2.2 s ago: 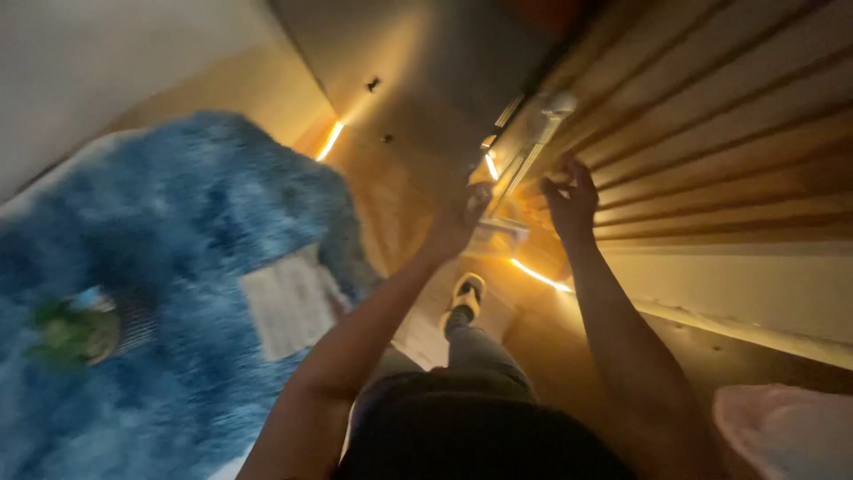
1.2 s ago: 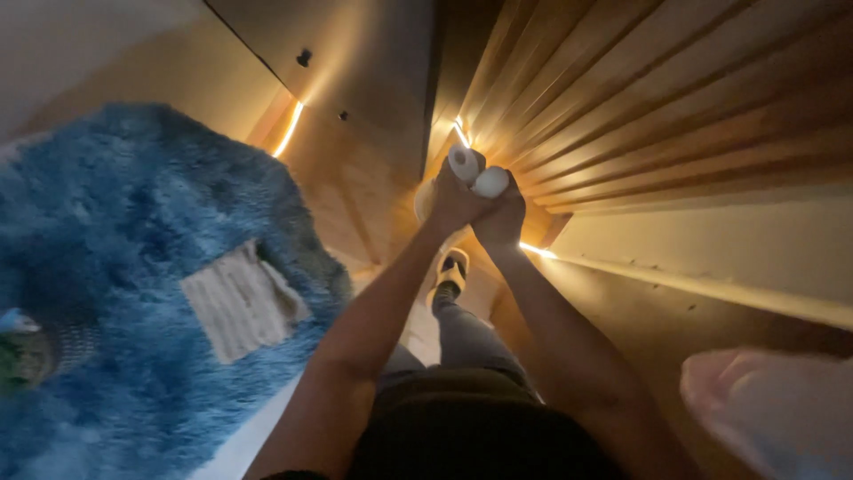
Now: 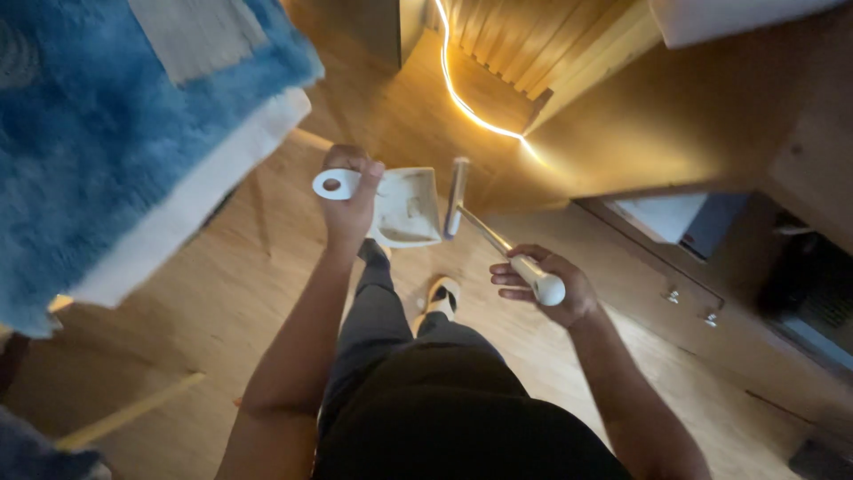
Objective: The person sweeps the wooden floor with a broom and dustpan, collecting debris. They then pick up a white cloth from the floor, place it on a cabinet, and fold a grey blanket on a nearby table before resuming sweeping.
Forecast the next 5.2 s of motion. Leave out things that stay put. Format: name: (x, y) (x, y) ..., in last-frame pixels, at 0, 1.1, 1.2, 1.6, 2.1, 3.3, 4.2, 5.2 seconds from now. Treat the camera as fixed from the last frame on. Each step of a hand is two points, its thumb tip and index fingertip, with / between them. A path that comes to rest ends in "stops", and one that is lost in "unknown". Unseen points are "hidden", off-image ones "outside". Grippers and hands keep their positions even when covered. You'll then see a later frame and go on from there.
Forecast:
white long-handled dustpan: (403, 207) (352, 201) (355, 198) (348, 182) (361, 185) (418, 166) (389, 138) (384, 136)
broom with a gold handle: (488, 233) (442, 206) (442, 214) (446, 178) (438, 234) (492, 178) (502, 161) (502, 146)
left hand: (382, 166)/(368, 176) (336, 200)/(323, 198) (341, 199)/(330, 195) (338, 187)/(327, 184) (341, 186)/(332, 188) (412, 143)/(400, 138) (366, 125)/(353, 122) (368, 145)/(359, 136)
right hand: (529, 254)/(507, 257) (455, 296)/(465, 262) (468, 296)/(474, 276) (479, 255)/(482, 243) (491, 302)/(487, 278) (514, 269)/(519, 248) (513, 245)/(524, 224) (503, 195)/(509, 175)

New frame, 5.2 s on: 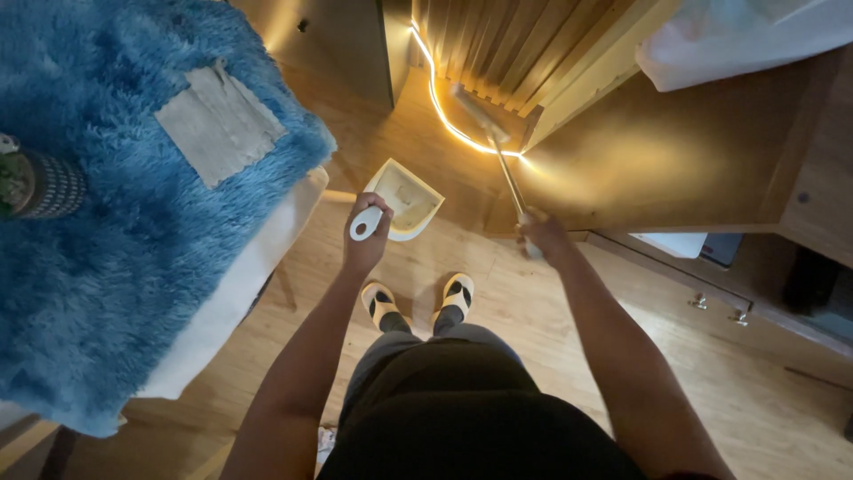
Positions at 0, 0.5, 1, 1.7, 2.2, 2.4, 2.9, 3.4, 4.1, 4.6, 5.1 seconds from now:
white long-handled dustpan: (404, 201) (407, 199) (409, 202) (407, 201) (395, 198) (391, 194) (390, 121) (396, 57) (376, 60) (372, 72) (364, 85)
broom with a gold handle: (510, 183) (500, 199) (492, 237) (478, 203) (468, 200) (473, 211) (470, 152) (485, 134) (465, 152) (450, 150) (451, 163)
left hand: (390, 212)/(382, 206) (388, 216)/(380, 208) (387, 215)/(379, 208) (384, 226)/(379, 218) (381, 221)/(375, 214) (370, 207)/(364, 201) (364, 131)/(356, 124) (373, 88)/(366, 75) (369, 100)/(360, 82) (375, 124)/(367, 107) (380, 122)/(373, 107)
right hand: (519, 229)/(521, 208) (532, 281)/(538, 258) (515, 307)/(518, 285) (464, 250)/(469, 245) (480, 275)/(484, 251) (513, 283)/(510, 265) (473, 212)/(479, 194) (493, 198)/(499, 180) (496, 230)/(495, 204) (476, 219)/(477, 187) (458, 245)/(469, 230)

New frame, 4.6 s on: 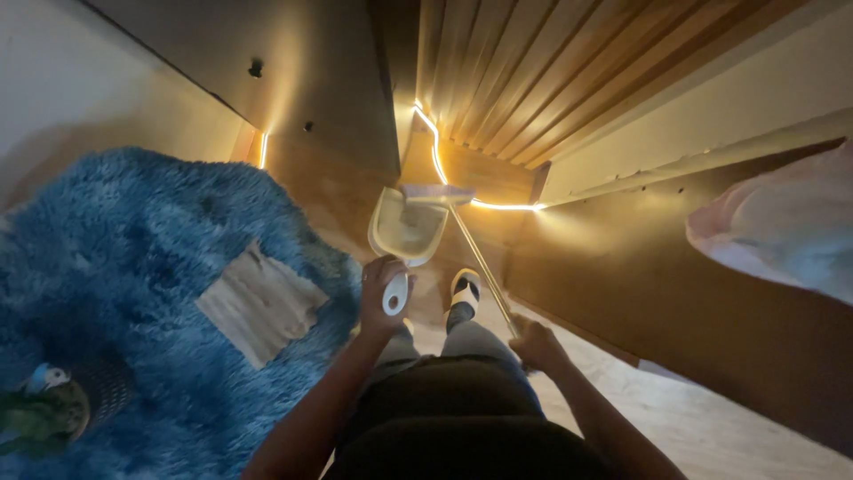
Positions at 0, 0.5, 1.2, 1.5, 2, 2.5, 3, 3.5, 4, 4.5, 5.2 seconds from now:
white long-handled dustpan: (407, 229) (399, 242) (472, 370) (452, 420) (405, 474) (379, 477) (374, 470) (401, 383) (413, 310) (423, 269) (358, 226)
broom with a gold handle: (480, 263) (482, 273) (529, 334) (509, 392) (504, 388) (468, 436) (482, 403) (434, 301) (356, 226) (382, 205) (343, 189)
left hand: (415, 278)/(406, 268) (419, 275)/(410, 262) (462, 397)/(458, 391) (441, 448)/(436, 445) outside outside outside (425, 415)/(410, 409) (431, 363)/(417, 364) (468, 329)/(452, 327) (400, 264)/(384, 268)
right hand: (515, 332)/(513, 302) (500, 361)/(507, 339) (561, 416)/(560, 383) (570, 463)/(560, 427) (554, 454)/(550, 422) outside/(536, 463) outside/(534, 453) (500, 344)/(492, 323) (409, 246)/(400, 228) (450, 218)/(438, 205) (405, 205)/(409, 204)

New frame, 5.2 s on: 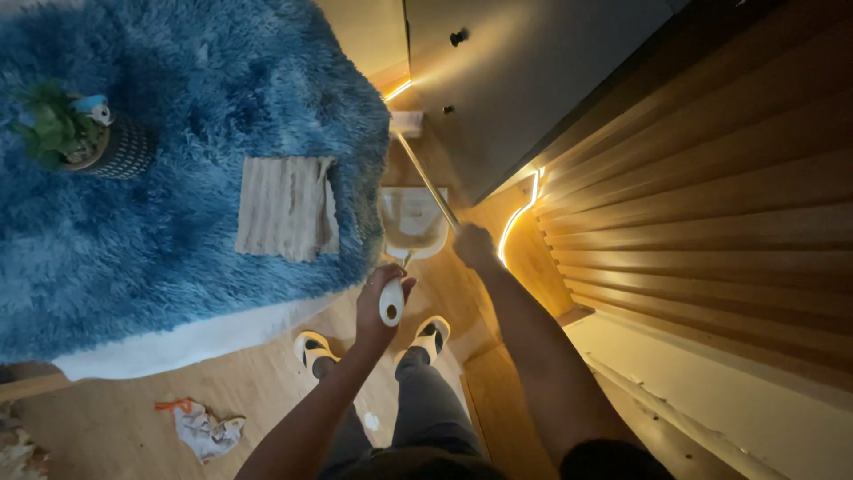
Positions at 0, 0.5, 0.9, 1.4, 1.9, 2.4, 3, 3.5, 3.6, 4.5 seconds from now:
white long-handled dustpan: (413, 224) (409, 236) (413, 261) (397, 316) (315, 410) outside outside outside outside (184, 436)
broom with a gold handle: (426, 180) (453, 206) (467, 239) (472, 262) (431, 399) (424, 415) (404, 452) outside (352, 472) (325, 341)
left hand: (414, 284)/(400, 275) (411, 284)/(400, 277) (426, 307)/(416, 293) (413, 387)/(412, 364) (320, 472)/(315, 449) outside outside outside outside (187, 453)/(173, 445)
right hand: (459, 236)/(462, 239) (505, 252)/(507, 250) (514, 280)/(515, 278) (524, 302)/(536, 296) (456, 473)/(469, 449) outside/(443, 479) outside outside outside (344, 389)/(349, 370)

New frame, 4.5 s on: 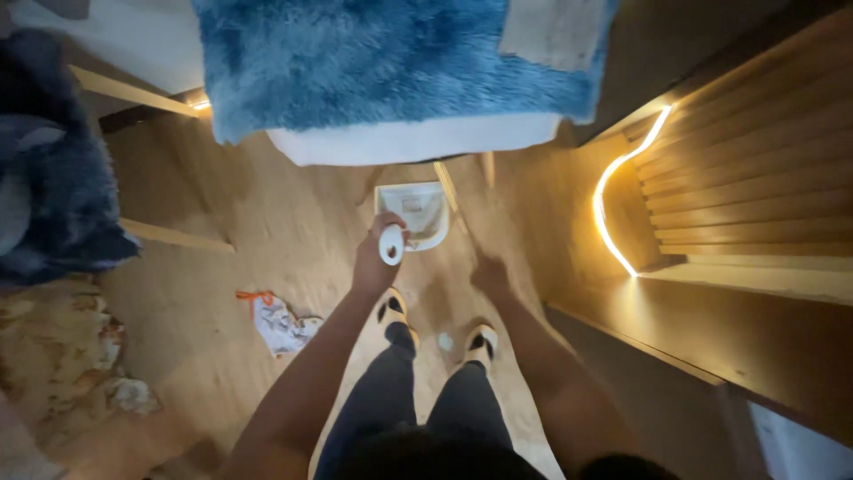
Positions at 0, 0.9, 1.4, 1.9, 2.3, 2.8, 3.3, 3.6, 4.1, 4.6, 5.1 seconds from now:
white long-handled dustpan: (412, 216) (455, 322) (395, 363) (398, 350) (400, 345) (421, 326) (401, 290) (352, 256) (302, 251) (300, 262) (299, 272)
broom with a gold handle: (458, 216) (502, 298) (495, 319) (494, 353) (488, 345) (493, 330) (516, 297) (454, 246) (395, 316) (430, 309) (407, 339)
left hand: (410, 234)/(400, 222) (450, 343)/(445, 339) (377, 360)/(370, 354) (381, 355)/(376, 346) (383, 344)/(379, 339) (403, 319)/(398, 314) (352, 284)/(351, 279) (290, 274)/(290, 268) (267, 272)/(260, 267) (267, 289)/(262, 282) (267, 266)/(264, 264)
right hand: (471, 265)/(478, 248) (543, 375)/(543, 363) (540, 407)/(544, 380) (536, 443)/(546, 417) (508, 418)/(515, 391) (528, 431)/(533, 391) (556, 382)/(561, 350) (468, 324)/(477, 303) (416, 411)/(429, 384) (418, 383)/(435, 371) (427, 425)/(434, 410)

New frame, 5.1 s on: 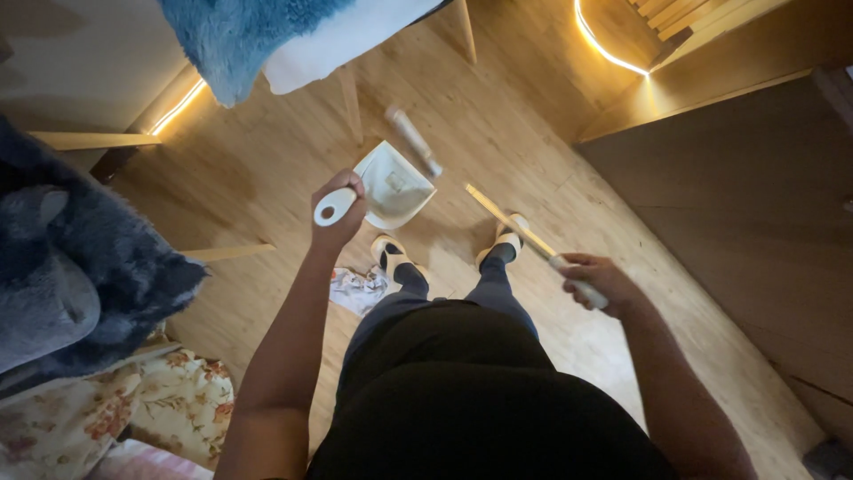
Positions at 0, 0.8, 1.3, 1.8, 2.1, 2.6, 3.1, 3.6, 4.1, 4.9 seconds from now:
white long-handled dustpan: (392, 188) (384, 198) (376, 196) (393, 198) (414, 200) (442, 214) (444, 238) (423, 253) (266, 254) (98, 250)
broom with a gold handle: (503, 216) (480, 221) (461, 233) (532, 212) (504, 261) (544, 269) (527, 277) (519, 331) (333, 345) (50, 311)
left hand: (360, 198)/(358, 195) (350, 200)/(349, 197) (342, 203)/(342, 196) (374, 205)/(372, 202) (385, 220)/(386, 217) (399, 231)/(403, 226) (415, 275)/(418, 274) (375, 264)/(379, 262) (213, 261)/(197, 265) (97, 258)/(75, 254)
right hand: (564, 270)/(558, 262) (561, 284)/(555, 272) (510, 289)/(506, 273) (562, 291)/(566, 274) (530, 314)/(531, 297) (581, 339)/(576, 315) (577, 339)/(571, 317) (552, 359)/(545, 371) (353, 362)/(351, 365) (20, 295)/(56, 316)

